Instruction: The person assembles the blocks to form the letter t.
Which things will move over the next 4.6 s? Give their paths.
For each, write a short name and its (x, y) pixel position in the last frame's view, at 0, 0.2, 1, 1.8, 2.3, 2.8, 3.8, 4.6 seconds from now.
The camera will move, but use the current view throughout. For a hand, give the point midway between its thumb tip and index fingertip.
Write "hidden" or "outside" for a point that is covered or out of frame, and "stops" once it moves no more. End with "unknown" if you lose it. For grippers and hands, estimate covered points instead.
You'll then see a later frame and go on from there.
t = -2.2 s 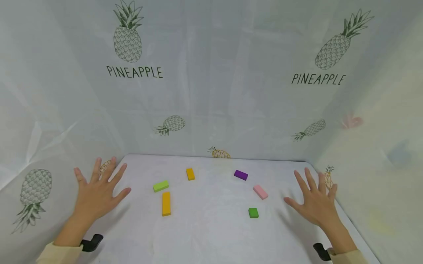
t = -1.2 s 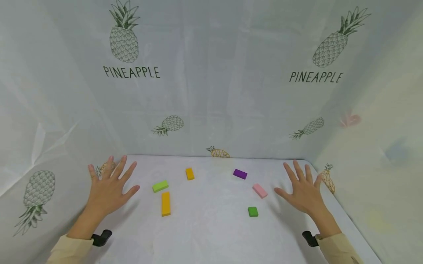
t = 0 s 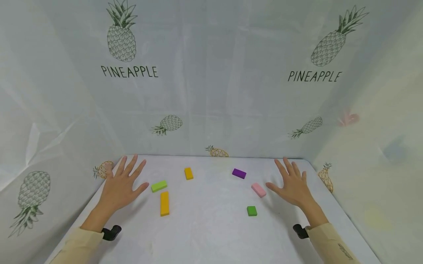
left hand: (144, 175) (145, 174) (150, 176) (151, 181) (156, 184) (158, 186) stops
right hand: (275, 173) (272, 172) (262, 169) (252, 168) (247, 170) (245, 172) (241, 176) (242, 176)

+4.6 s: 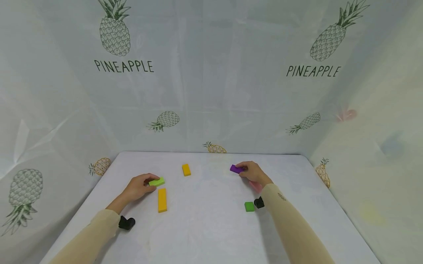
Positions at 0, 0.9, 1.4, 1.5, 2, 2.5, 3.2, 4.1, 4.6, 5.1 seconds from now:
light green block: (157, 182) (157, 183) (157, 182) (157, 181) (162, 179) (169, 178) (179, 181) (193, 186) (198, 189) (200, 191)
left hand: (155, 186) (155, 186) (156, 185) (157, 184) (161, 182) (168, 183) (180, 185) (194, 189) (199, 193) (202, 194)

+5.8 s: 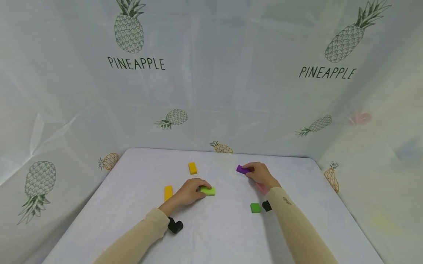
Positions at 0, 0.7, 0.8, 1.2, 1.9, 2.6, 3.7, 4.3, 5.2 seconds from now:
purple block: (243, 170) (243, 170) (243, 170) (243, 170) (243, 170) (242, 171) (238, 178) (233, 181) (228, 187)
right hand: (247, 172) (247, 173) (246, 173) (247, 172) (246, 173) (246, 173) (242, 180) (236, 184) (231, 190)

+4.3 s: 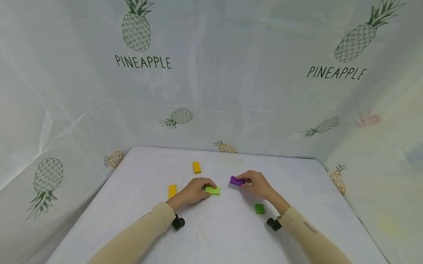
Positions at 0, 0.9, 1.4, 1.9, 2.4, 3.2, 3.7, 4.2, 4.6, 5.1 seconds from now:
purple block: (237, 181) (232, 187) (230, 189) (228, 191) stops
right hand: (241, 184) (235, 190) (233, 193) (231, 195) stops

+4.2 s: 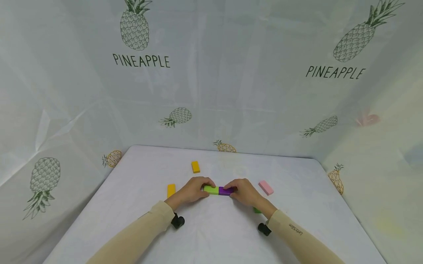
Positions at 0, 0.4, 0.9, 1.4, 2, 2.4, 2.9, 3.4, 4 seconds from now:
left hand: (213, 193) (213, 193) (213, 193) (213, 194) (213, 193) (208, 182) (198, 171) (195, 169) (195, 170)

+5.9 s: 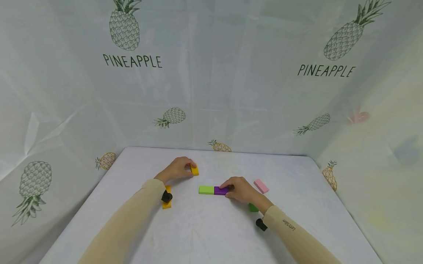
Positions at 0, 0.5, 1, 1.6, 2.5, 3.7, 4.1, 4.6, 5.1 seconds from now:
short yellow block: (194, 169) (199, 172) (202, 173) (208, 176) (212, 178) stops
left hand: (194, 173) (199, 175) (202, 177) (208, 179) (213, 182) stops

